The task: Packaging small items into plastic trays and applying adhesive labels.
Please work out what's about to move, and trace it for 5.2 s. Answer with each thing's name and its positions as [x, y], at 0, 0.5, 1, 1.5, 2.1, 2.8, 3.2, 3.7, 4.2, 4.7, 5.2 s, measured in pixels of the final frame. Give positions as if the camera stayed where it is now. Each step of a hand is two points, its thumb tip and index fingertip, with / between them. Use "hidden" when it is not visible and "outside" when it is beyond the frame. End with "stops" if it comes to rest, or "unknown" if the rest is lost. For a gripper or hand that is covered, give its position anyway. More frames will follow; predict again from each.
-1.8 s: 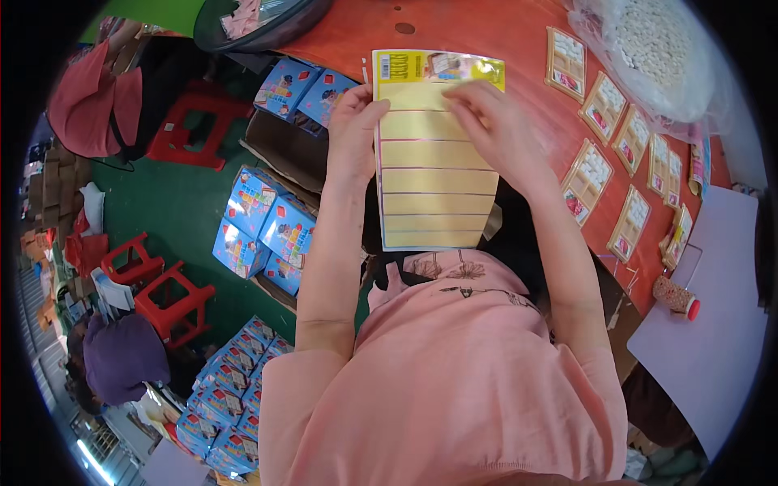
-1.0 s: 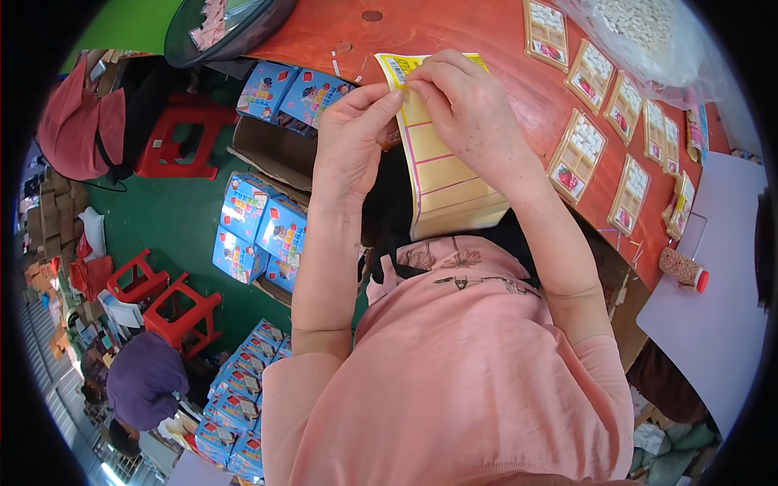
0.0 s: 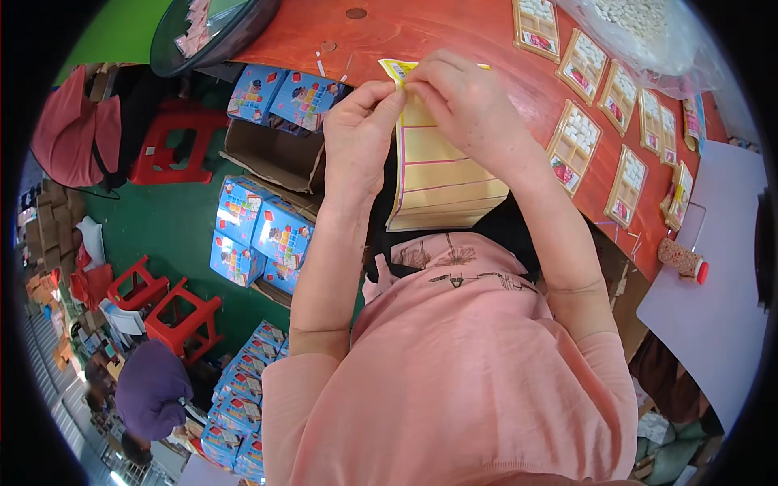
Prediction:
label sheets with yellow backing: [444, 152] [446, 152] [402, 78] [401, 41] [408, 54] stops
yellow adhesive label: [433, 73] [442, 78] [635, 42] [743, 189] [721, 266] [662, 217] [645, 207] [620, 235] [656, 282] [656, 271] [642, 270]
filled plastic candy tray: [571, 147] [571, 147] [571, 147] [571, 147] [571, 147] [571, 147] [571, 147] [546, 185] [590, 227] [598, 210] [617, 272]
left hand: [402, 91]/[408, 86] [404, 98]/[409, 96] [334, 17]/[340, 13] [545, 69]/[545, 65] [562, 118]/[566, 129] [542, 131]/[519, 89] [531, 133]/[528, 100] [521, 178]/[514, 173] [556, 226]/[555, 217] [542, 197]/[541, 178] [529, 212]/[514, 188]
right hand: [419, 89]/[420, 81] [418, 86]/[421, 78] [664, 81]/[656, 62] [653, 155]/[663, 154] [624, 184]/[636, 165] [596, 169]/[604, 159] [573, 176]/[570, 152] [547, 204]/[545, 180] [565, 203]/[566, 182] [551, 211]/[563, 195] [557, 250]/[582, 249]

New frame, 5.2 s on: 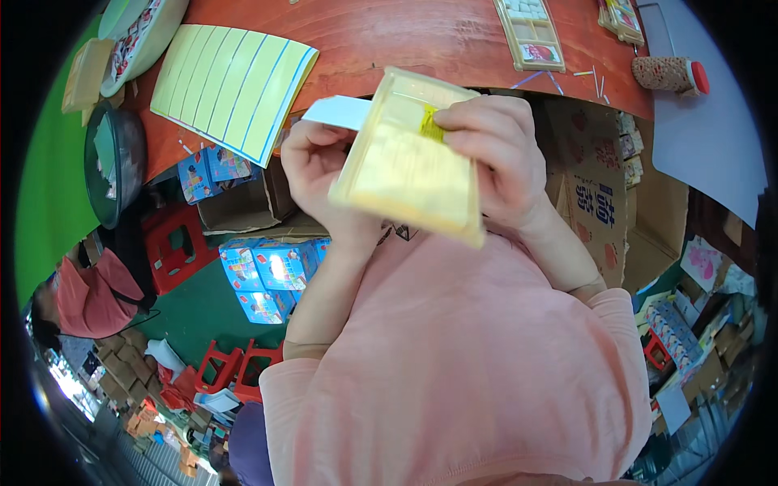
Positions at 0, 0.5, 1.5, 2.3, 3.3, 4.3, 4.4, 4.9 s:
label sheets with yellow backing: [232, 89] [232, 89] [232, 89] [232, 89] [258, 172] [253, 74] [252, 74] [257, 69]
yellow adhesive label: [430, 123] [444, 154] outside outside outside outside outside [634, 10]
filled plastic candy tray: [416, 156] [444, 190] outside outside outside outside outside [637, 11]
filled plastic candy tray: [530, 32] [530, 32] [527, 27] [450, 42] [446, 30] stops
left hand: [381, 138]/[333, 133] [417, 178]/[409, 145] [542, 71]/[544, 41] [404, 88]/[391, 70] [247, 171]/[239, 159] [222, 109]/[207, 101] [225, 110]/[213, 104] [228, 110]/[219, 104]
right hand: [441, 155]/[455, 137] [454, 183]/[460, 154] [608, 7]/[624, 0] [459, 20]/outside [296, 97]/[245, 91] [606, 1]/outside [599, 5]/outside [618, 3]/[645, 16]

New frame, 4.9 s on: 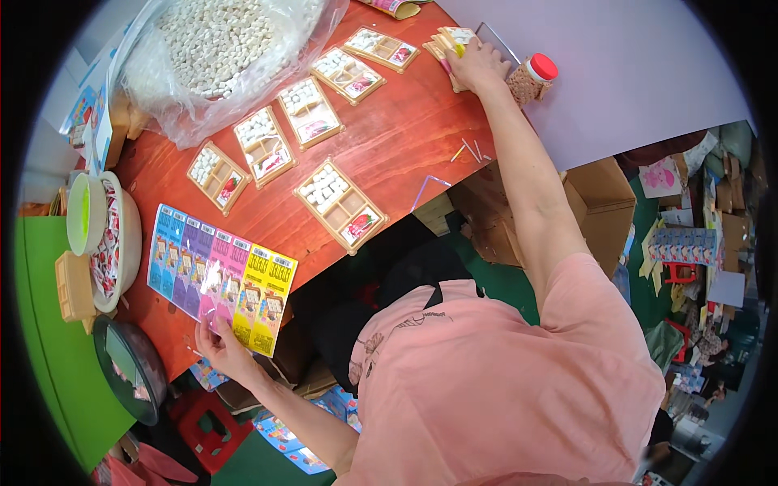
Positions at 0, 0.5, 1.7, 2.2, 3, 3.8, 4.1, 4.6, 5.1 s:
label sheets with yellow backing: [220, 278] [221, 265] [230, 280] [228, 280] [223, 279] [219, 279] [221, 272] [198, 267] [205, 267]
yellow adhesive label: [272, 307] [281, 288] [265, 297] [262, 296] [257, 297] [253, 291] [252, 286] [229, 283] [264, 246]
yellow adhesive label: [250, 298] [256, 281] [241, 289] [240, 290] [236, 292] [232, 290] [238, 281] [227, 288] [228, 282]
left hand: [215, 321]/[205, 316] [241, 329]/[234, 336] [263, 341]/[267, 332] [257, 337]/[260, 328] [252, 335]/[254, 325] [251, 329]/[252, 320] [261, 336]/[265, 329] [237, 297]/[218, 288] [294, 305]/[249, 280]
right hand: [446, 54]/[473, 42] [420, 60]/[418, 45] [266, 327]/[260, 325] [260, 324]/[256, 322] [245, 317]/[245, 310] [246, 319]/[246, 314] [243, 307]/[246, 303] [230, 274]/[230, 277] [284, 265]/[277, 262]

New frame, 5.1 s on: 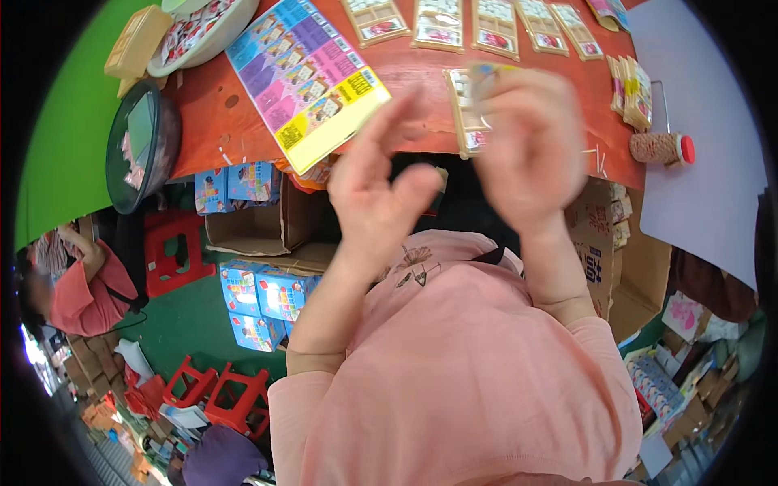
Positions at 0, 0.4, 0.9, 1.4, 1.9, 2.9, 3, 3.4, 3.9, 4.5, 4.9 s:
filled plastic candy tray: [472, 112] [472, 112] [472, 112] [472, 112] [472, 112] [453, 149] [452, 149] [467, 140] [471, 141] [475, 229] [489, 232]
yellow adhesive label: [486, 80] [465, 114] [487, 150] [478, 116] [476, 114] [451, 157] [450, 160] [464, 153] [474, 154] [463, 209] [481, 209]
left hand: [438, 155]/[405, 101] [382, 112]/[412, 109] [449, 152]/[417, 130] [428, 111]/[411, 100] [441, 114]/[412, 99] [439, 161]/[435, 161] [444, 163]/[443, 160] [459, 163]/[457, 148] [457, 163]/[448, 151] [440, 220]/[454, 209] [455, 224]/[475, 211]
right hand: [482, 111]/[490, 101] [534, 118]/[564, 84] [534, 148]/[545, 125] [523, 116]/[525, 102] [519, 114]/[518, 101] [493, 162]/[473, 146] [492, 158]/[478, 139] [492, 159]/[516, 117] [491, 160]/[526, 115] [515, 204]/[505, 202] [502, 208]/[489, 202]

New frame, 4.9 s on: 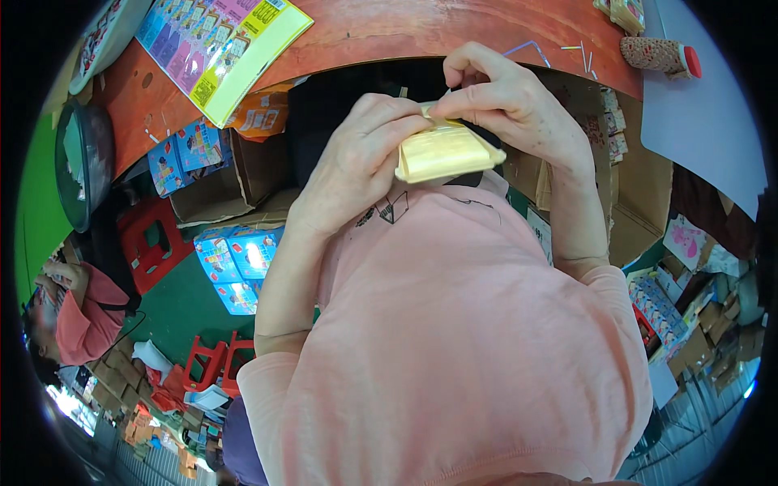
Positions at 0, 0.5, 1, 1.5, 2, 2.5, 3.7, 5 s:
label sheets with yellow backing: [220, 43] [220, 43] [220, 43] [220, 43] [220, 43] [216, 21] [303, 28] [298, 25]
filled plastic candy tray: [445, 148] [442, 155] [452, 151] [472, 23] outside hidden hidden hidden
yellow adhesive label: [433, 120] [436, 132] [442, 125] [491, 49] hidden hidden hidden hidden
yellow adhesive label: [236, 51] [236, 51] [236, 51] [236, 51] [236, 51] [243, 47] [308, 52] [303, 49]
left hand: [402, 144]/[425, 124] [419, 155]/[428, 126] [420, 156]/[437, 127] [476, 93]/[457, 27] [329, 38]/[318, 13] [252, 66]/[224, 59] [247, 102]/[258, 103] [262, 101]/[267, 95]
right hand: [461, 116]/[441, 110] [457, 131]/[439, 121] [459, 135]/[449, 126] [451, 65]/[498, 11] outside outside [355, 1]/outside [263, 56]/[268, 52]

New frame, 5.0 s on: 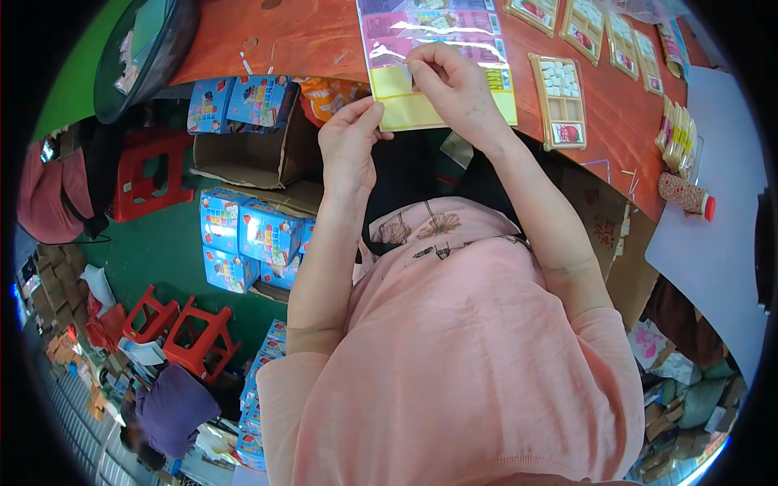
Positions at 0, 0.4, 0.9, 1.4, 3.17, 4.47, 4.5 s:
label sheets with yellow backing: [435, 51] [364, 8] [381, 5] stops
yellow adhesive label: [444, 80] [553, 7] [524, 81] [548, 113] [640, 172] [568, 100] [565, 101]
filled plastic candy tray: [560, 101] [560, 101] [560, 101] [560, 101] [545, 97] [558, 107] [558, 107]
left hand: [378, 101]/[380, 97] [309, 68]/[310, 66] [439, 98]/[468, 68] [466, 81]/[484, 79] [564, 144]/[565, 78] [537, 68]/[528, 69] [534, 68]/[525, 70]
right hand: [412, 66]/[412, 62] [625, 37]/[610, 18] [478, 140]/[485, 130] [582, 110]/[600, 82] [677, 203]/[688, 192] [603, 117]/[610, 102] [600, 115]/[607, 100]

